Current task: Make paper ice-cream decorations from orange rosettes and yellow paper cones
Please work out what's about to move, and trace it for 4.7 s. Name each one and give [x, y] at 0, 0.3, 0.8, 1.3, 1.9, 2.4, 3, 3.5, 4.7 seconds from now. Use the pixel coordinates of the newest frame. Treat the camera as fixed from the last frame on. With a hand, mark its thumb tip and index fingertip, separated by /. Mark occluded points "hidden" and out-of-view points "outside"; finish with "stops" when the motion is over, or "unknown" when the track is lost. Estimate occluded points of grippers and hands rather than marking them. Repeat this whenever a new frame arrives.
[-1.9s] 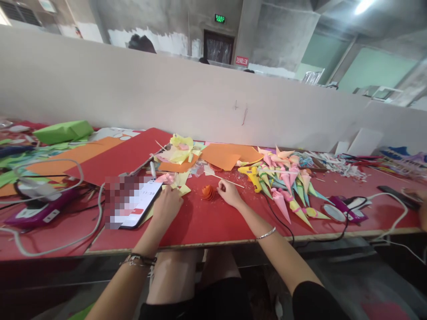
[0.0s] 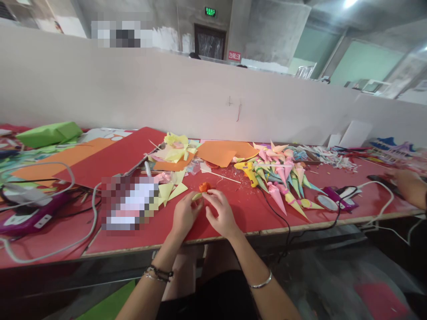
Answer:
yellow paper cone: [199, 200] [202, 203] [206, 211] [206, 212] [203, 212] [206, 212] [201, 170] [188, 168] [195, 174]
yellow hot glue gun: [247, 169] [247, 169] [247, 169] [247, 169] [247, 169] [246, 168] [246, 146] [230, 158] [221, 164]
left hand: [202, 200]/[202, 200] [202, 205]/[204, 202] [202, 210]/[205, 211] [206, 214]/[209, 214] [211, 213]/[202, 220] [215, 219]/[207, 217] [206, 177]/[193, 179] [192, 171]/[183, 177] [189, 173]/[193, 169]
right hand: [209, 208]/[201, 194] [207, 210]/[202, 203] [202, 218]/[196, 211] [199, 220]/[199, 219] [233, 188]/[228, 190] [248, 175]/[249, 173] [245, 153]/[246, 154] [227, 171]/[233, 166] [221, 177]/[223, 172]

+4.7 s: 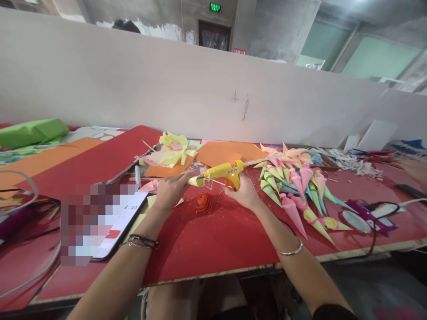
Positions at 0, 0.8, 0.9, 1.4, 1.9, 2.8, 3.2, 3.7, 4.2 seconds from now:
yellow paper cone: [194, 181] [192, 179] [191, 179] [193, 180] [194, 181] [195, 181] [194, 181] [191, 181] [185, 173]
yellow hot glue gun: [225, 172] [225, 174] [225, 174] [229, 171] [226, 176] [228, 173] [227, 173] [224, 180] [243, 169]
left hand: [187, 181]/[192, 175] [184, 178]/[190, 173] [183, 178]/[189, 172] [184, 178]/[189, 173] [188, 182]/[192, 176] [189, 184]/[190, 180] [188, 184]/[194, 175] [186, 182]/[189, 179] [183, 178]/[180, 176]
right hand: [225, 188]/[228, 181] [230, 188]/[230, 183] [231, 187]/[230, 181] [236, 182]/[234, 174] [228, 188]/[229, 176] [235, 181]/[233, 170] [234, 181]/[232, 171] [231, 186]/[227, 176] [245, 175]/[247, 166]

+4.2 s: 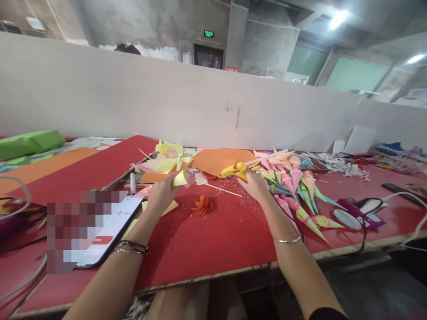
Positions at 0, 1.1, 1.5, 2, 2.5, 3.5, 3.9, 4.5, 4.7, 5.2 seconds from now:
orange paper rosette: [204, 204] [204, 204] [204, 204] [199, 207] [207, 199] [210, 190] stops
yellow paper cone: [180, 179] [186, 178] [186, 177] [187, 178] [191, 180] [199, 188] stops
yellow hot glue gun: [235, 171] [242, 177] stops
left hand: [178, 184]/[175, 182] [186, 184]/[182, 183] [186, 183]/[183, 180] [189, 183]/[185, 178] [195, 184]/[191, 188] [202, 193]/[202, 191] stops
right hand: [238, 178]/[240, 170] [238, 196]/[240, 196] [198, 214]/[196, 195] [194, 218]/[194, 204] [201, 207]/[202, 200] [209, 192]/[210, 185] [209, 192]/[210, 187] [210, 191]/[210, 186] [210, 190]/[209, 185] [206, 196]/[205, 183]

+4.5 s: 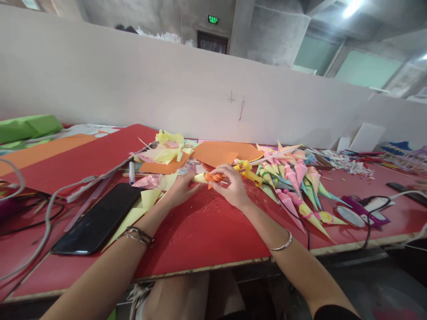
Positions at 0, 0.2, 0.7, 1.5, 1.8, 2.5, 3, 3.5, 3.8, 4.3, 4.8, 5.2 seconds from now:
right hand: [211, 182]/[211, 176] [211, 182]/[210, 176] [207, 187]/[206, 174] [208, 188]/[203, 180] [209, 185]/[203, 178] [214, 177]/[214, 171] [212, 179]/[212, 172] [211, 180]/[212, 174] [211, 181]/[210, 177] [209, 184]/[205, 181] [208, 187]/[205, 183] [209, 183]/[208, 180]

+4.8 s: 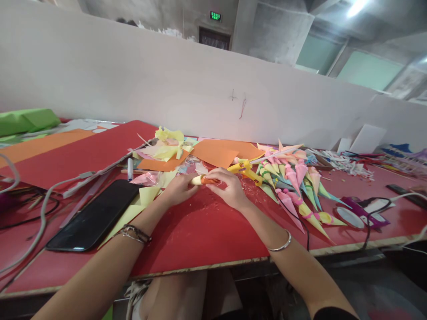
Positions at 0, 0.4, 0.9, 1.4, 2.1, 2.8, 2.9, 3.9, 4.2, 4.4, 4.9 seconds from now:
orange paper rosette: [207, 180] [211, 179] [212, 177] [210, 178] [212, 181] [212, 180] [212, 180] [211, 175] stops
right hand: [208, 185]/[204, 181] [209, 182]/[207, 178] [210, 179]/[209, 175] [207, 186]/[206, 179] [209, 185]/[206, 184] [210, 184]/[206, 182] [210, 184]/[207, 183] [211, 179]/[209, 169] [211, 178]/[210, 169] [212, 178]/[211, 170] [212, 180]/[206, 171]

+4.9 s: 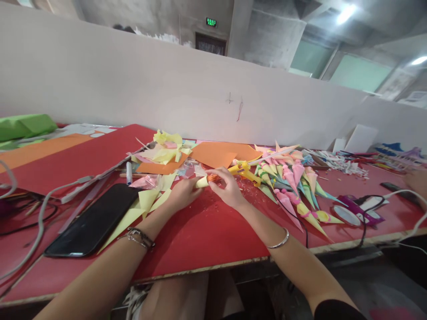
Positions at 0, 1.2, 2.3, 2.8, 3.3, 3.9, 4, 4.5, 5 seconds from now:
orange paper rosette: [213, 179] [213, 181] [217, 183] [217, 184] [215, 185] [212, 182] [210, 181] [201, 186] [201, 188]
left hand: [202, 187]/[203, 187] [213, 186]/[211, 179] [212, 183]/[214, 181] [211, 181]/[215, 183] [208, 180]/[214, 181] [212, 187]/[219, 173] [209, 185]/[217, 174] [206, 189]/[208, 188] [210, 189]/[209, 184]
right hand: [211, 182]/[205, 173] [209, 185]/[207, 179] [211, 184]/[213, 180] [210, 185]/[210, 181] [206, 189]/[205, 180] [209, 188]/[207, 180] [209, 188]/[206, 179] [210, 182]/[203, 176] [207, 183]/[202, 182]

